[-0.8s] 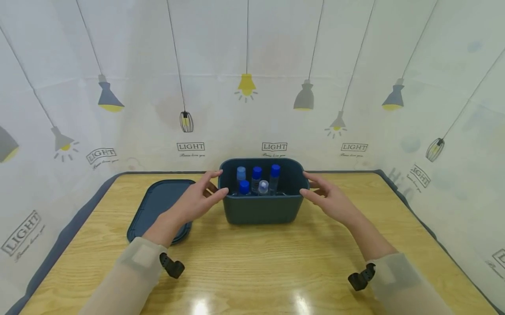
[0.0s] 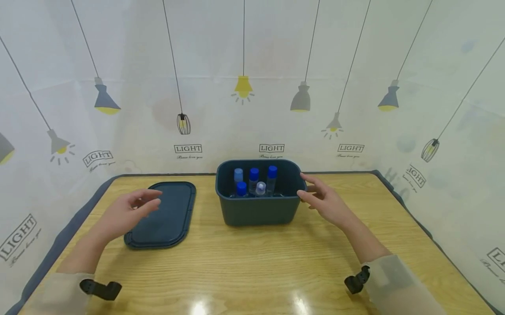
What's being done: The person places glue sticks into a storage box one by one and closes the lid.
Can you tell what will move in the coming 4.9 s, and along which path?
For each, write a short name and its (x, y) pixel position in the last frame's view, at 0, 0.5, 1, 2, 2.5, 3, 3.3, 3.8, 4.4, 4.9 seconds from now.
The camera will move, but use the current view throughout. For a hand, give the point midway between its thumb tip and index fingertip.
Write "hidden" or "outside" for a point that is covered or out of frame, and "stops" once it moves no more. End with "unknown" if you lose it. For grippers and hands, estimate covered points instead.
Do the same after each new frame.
dark blue plastic box lid: (163, 214) (163, 214) (163, 214) (161, 215) (158, 211) (169, 201) (174, 193) (190, 168) (226, 148) (252, 150)
left hand: (168, 196) (141, 219) (140, 222) (137, 220) (133, 212) (149, 200) (157, 181) (173, 161) (203, 147) (225, 152)

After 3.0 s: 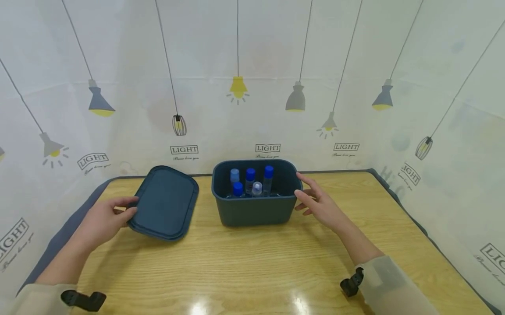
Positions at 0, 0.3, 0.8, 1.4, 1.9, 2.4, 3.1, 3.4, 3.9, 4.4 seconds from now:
dark blue plastic box lid: (164, 202) (169, 194) (185, 169) (221, 148) (247, 150) (254, 162) (255, 174) stops
left hand: (146, 201) (152, 182) (169, 163) (199, 148) (220, 152) (231, 170) (234, 191) (231, 196) (230, 192) (229, 184)

